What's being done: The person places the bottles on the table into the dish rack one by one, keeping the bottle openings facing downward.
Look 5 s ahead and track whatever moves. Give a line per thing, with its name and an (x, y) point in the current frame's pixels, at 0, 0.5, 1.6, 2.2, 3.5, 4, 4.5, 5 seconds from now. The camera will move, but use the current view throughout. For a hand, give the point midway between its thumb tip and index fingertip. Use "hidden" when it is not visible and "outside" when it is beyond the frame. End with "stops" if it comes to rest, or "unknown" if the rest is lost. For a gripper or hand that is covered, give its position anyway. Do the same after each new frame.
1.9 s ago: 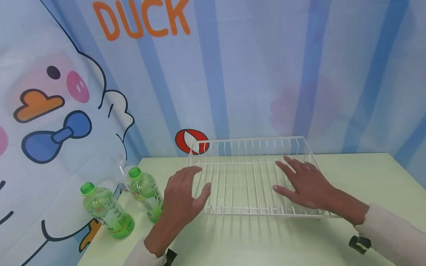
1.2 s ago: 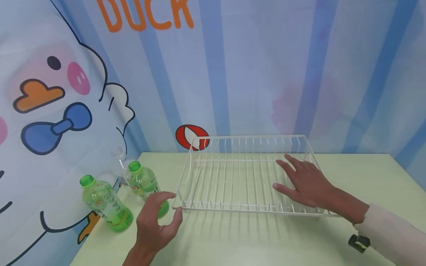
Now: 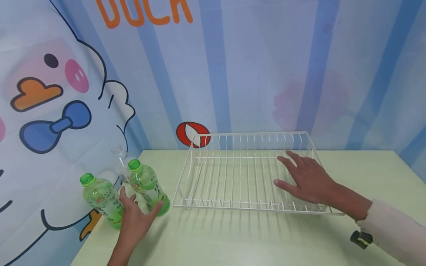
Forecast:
green tea bottle: (148, 186) (148, 187) (149, 186) (158, 178) (207, 173) (225, 182) (226, 181) (226, 175)
left hand: (147, 188) (151, 189) (160, 188) (162, 186) (191, 171) (211, 176) (206, 173) (194, 163)
right hand: (272, 167) (272, 167) (271, 168) (271, 169) (257, 171) (242, 183) (243, 181) (245, 179)

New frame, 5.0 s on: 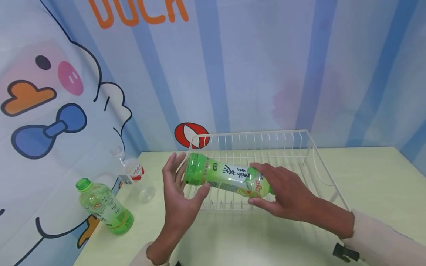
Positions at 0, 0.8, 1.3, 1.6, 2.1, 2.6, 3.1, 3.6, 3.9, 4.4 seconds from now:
green tea bottle: (228, 176) (228, 174) (207, 171) (193, 160) (186, 153) (192, 148) (200, 148) (203, 148) stops
left hand: (194, 164) (196, 165) (181, 157) (174, 146) (175, 127) (187, 119) (195, 118) (201, 119) (202, 124) (202, 124)
right hand: (246, 179) (248, 179) (273, 177) (294, 175) (308, 179) (309, 181) stops

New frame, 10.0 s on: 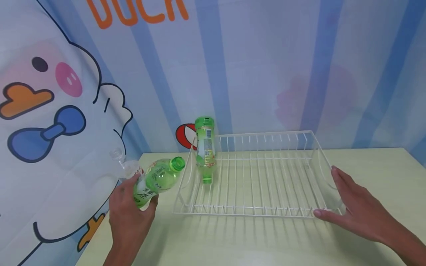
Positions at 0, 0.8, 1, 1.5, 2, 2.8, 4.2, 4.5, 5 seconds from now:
green tea bottle: (154, 182) (211, 166) (221, 165) (231, 164) (246, 167) (253, 167) (252, 160) (244, 158) (233, 153)
left hand: (152, 183) (195, 165) (202, 161) (216, 159) (235, 160) (236, 160) (232, 144) (227, 142) (219, 136)
right hand: (315, 184) (304, 171) (300, 169) (281, 170) (263, 174) (265, 173) (265, 171) (265, 172) (278, 179)

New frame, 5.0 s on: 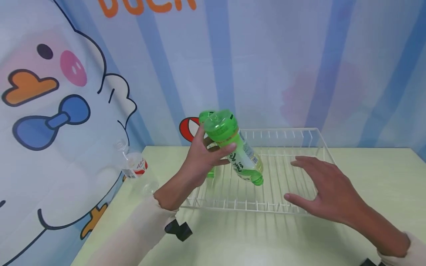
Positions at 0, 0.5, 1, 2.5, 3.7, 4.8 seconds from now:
green tea bottle: (238, 149) (229, 146) (233, 139) (235, 144) stops
left hand: (224, 131) (221, 128) (227, 121) (232, 120) (234, 118) (170, 143)
right hand: (282, 176) (305, 175) (317, 177) (324, 180) stops

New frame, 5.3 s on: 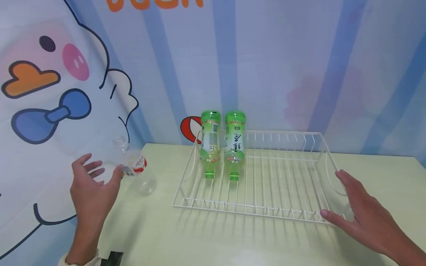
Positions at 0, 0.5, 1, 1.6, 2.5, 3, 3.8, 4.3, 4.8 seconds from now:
clear bottle with red and white label: (135, 166) (135, 166) (136, 166) (138, 164) (147, 148) (157, 148) (183, 142) (222, 144) (249, 154)
left hand: (115, 157) (143, 176) (144, 177) (144, 175) (150, 163) (154, 159) (172, 148) (197, 146) (221, 149)
right hand: (319, 186) (321, 185) (320, 185) (321, 185) (322, 186) (322, 186) (320, 183) (308, 175) (291, 174)

